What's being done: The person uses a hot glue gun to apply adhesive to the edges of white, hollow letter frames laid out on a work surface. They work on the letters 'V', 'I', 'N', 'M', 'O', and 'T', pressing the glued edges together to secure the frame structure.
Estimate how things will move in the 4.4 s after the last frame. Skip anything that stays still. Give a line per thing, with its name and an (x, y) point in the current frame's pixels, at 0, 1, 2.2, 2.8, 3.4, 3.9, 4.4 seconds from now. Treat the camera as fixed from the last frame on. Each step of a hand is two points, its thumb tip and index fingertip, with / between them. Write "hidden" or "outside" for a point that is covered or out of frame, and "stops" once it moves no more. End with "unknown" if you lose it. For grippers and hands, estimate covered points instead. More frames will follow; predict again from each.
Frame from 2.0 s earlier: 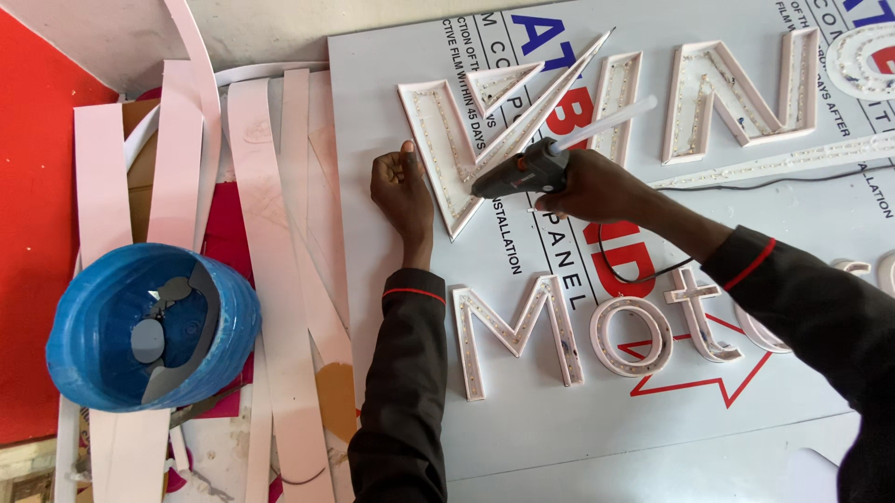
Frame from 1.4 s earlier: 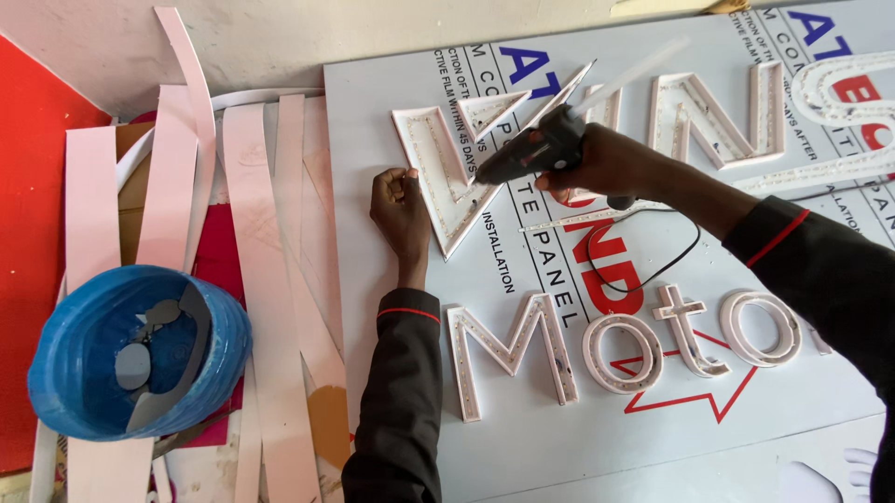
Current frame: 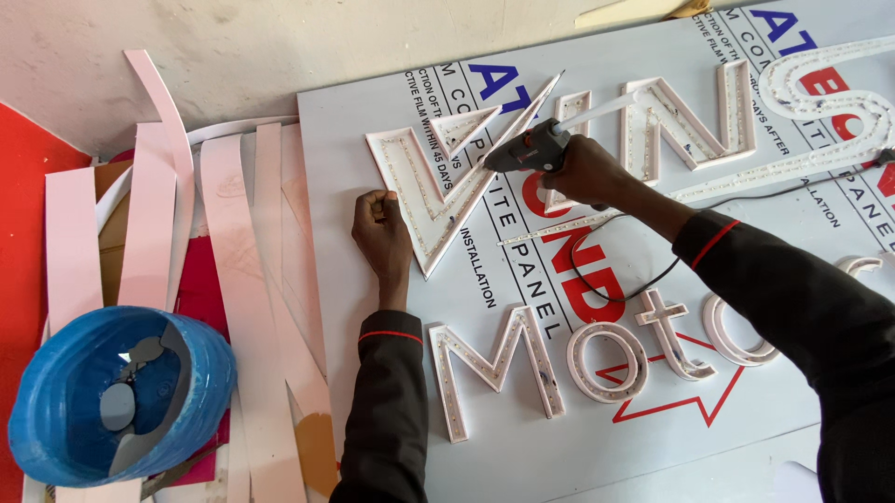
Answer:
black hot glue gun: (533, 149) (522, 134) (557, 94) (540, 91) (562, 75) (597, 51) (602, 59)
right hand: (538, 179)/(546, 176) (537, 158)/(548, 159) (556, 131)/(562, 117) (562, 113)/(559, 117) (576, 116)/(578, 94) (595, 88)/(603, 84) (595, 95)/(606, 91)

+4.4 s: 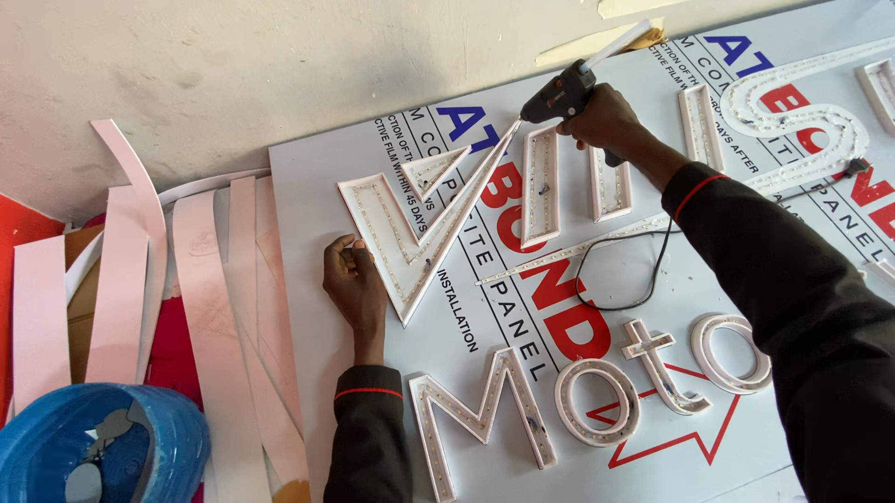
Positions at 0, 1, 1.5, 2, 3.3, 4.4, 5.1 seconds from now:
black hot glue gun: (562, 95) (569, 108) (563, 114) (554, 114) (468, 134) (456, 136) (442, 146)
right hand: (560, 130)/(571, 124) (568, 143)/(573, 148) (562, 148)/(566, 153) (556, 151)/(564, 154) (481, 159)/(483, 152) (465, 166)/(472, 161) (458, 173)/(456, 165)

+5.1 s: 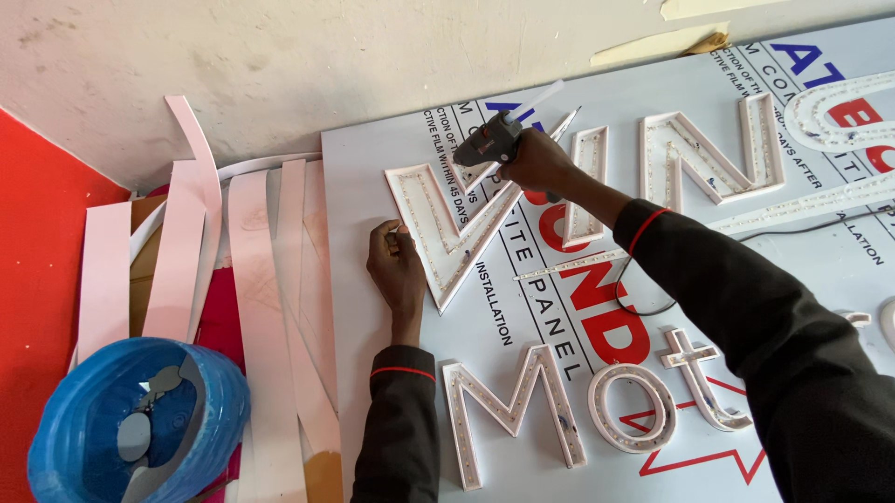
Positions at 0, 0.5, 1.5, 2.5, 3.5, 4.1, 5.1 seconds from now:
black hot glue gun: (491, 141) (495, 143) (522, 132) (513, 132) (499, 148) (502, 132) (499, 145)
right hand: (504, 169)/(503, 161) (515, 169)/(511, 157) (537, 163)/(536, 153) (532, 162)/(535, 155) (516, 175)/(523, 172) (520, 165)/(523, 157) (518, 168)/(515, 157)

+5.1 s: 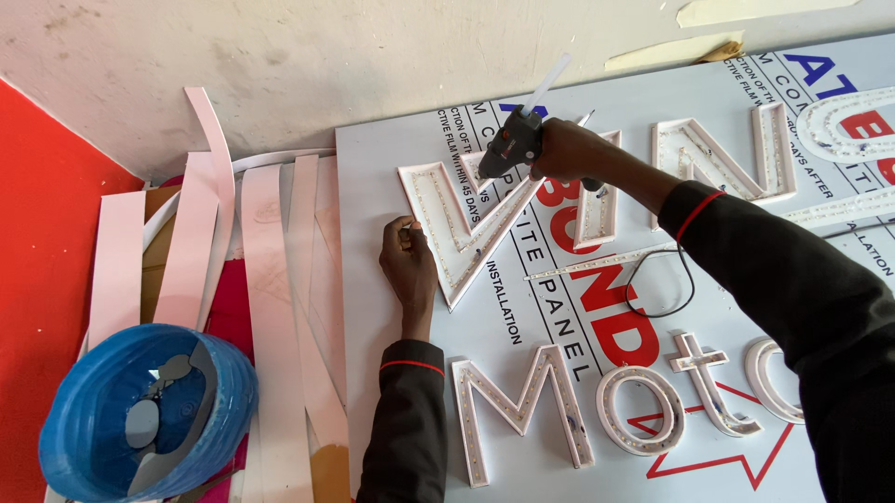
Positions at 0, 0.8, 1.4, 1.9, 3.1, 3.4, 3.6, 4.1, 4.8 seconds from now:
black hot glue gun: (513, 144) (522, 154) (669, 138) (592, 151) (518, 147) (518, 152) (510, 148) (508, 158) (604, 119)
right hand: (532, 167)/(529, 157) (547, 185)/(546, 179) (661, 183)/(652, 164) (582, 185)/(587, 187) (531, 169)/(533, 160) (528, 172)/(533, 163) (528, 167)/(531, 160) (529, 175)/(538, 175) (588, 156)/(588, 153)

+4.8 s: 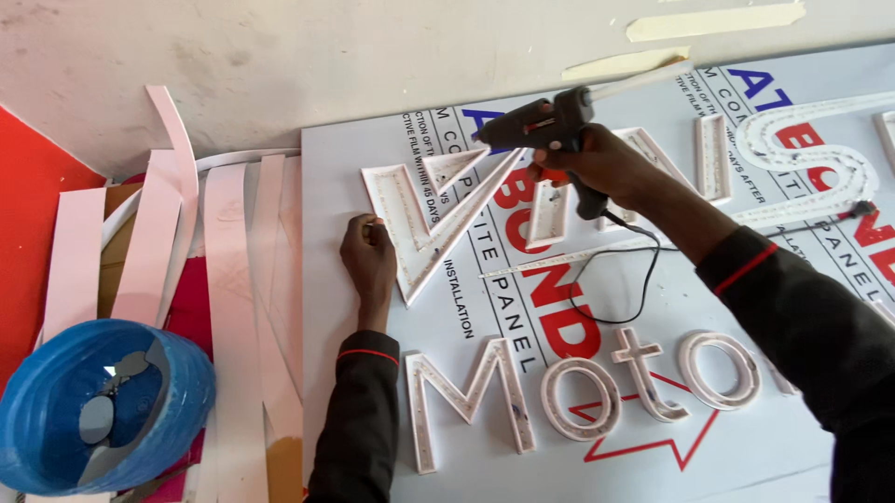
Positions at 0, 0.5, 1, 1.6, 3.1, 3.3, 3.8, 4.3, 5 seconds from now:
black hot glue gun: (543, 126) (833, 233) outside outside (596, 446) (579, 411) (571, 398) (568, 392) (569, 365)
left hand: (374, 225)/(376, 217) (423, 223)/(398, 198) (606, 313)/(612, 310) (652, 428)/(643, 423) (378, 413)/(385, 425) (385, 393)/(379, 393) (403, 390)/(402, 392) (408, 392)/(409, 390) (411, 390)/(413, 390)
right hand: (529, 160)/(531, 157) (789, 271)/(781, 256) outside/(875, 391) outside/(863, 477) (585, 466)/(568, 460) (552, 424)/(555, 424) (538, 415)/(568, 392) (551, 423)/(563, 408) (577, 404)/(577, 383)

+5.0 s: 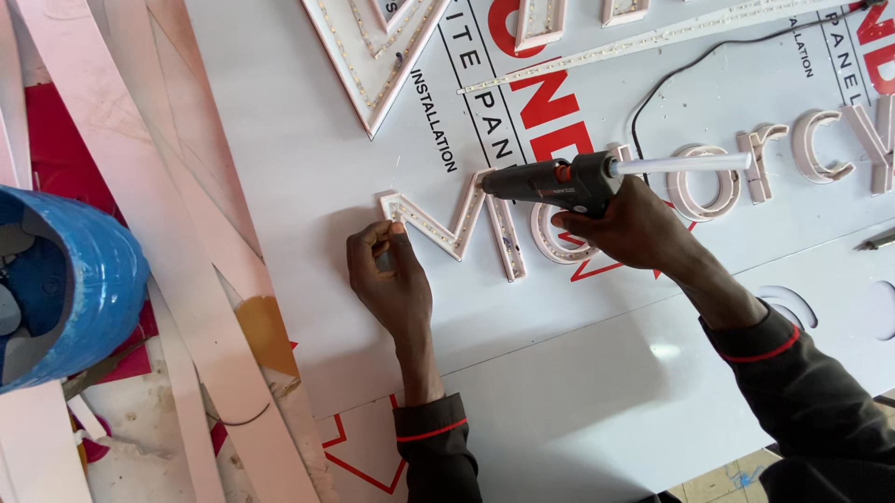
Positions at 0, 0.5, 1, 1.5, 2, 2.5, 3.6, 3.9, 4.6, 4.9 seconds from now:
black hot glue gun: (564, 183) (588, 188) (585, 184) (551, 220) (529, 219) (532, 211) (513, 205) (527, 205) (527, 235) (528, 239)
left hand: (392, 225)/(394, 225) (384, 232)/(387, 229) (387, 226)/(391, 227) (379, 229)/(381, 229) (379, 228)/(381, 226) (381, 228)/(381, 227) (340, 242)/(345, 236) stops
right hand: (570, 222)/(570, 201) (582, 224)/(586, 213) (576, 229)/(581, 224) (543, 257)/(555, 245) (542, 265)/(538, 226) (540, 251)/(529, 205) (540, 230)/(518, 190) (554, 243)/(542, 225) (534, 270)/(527, 223) (539, 267)/(532, 229)

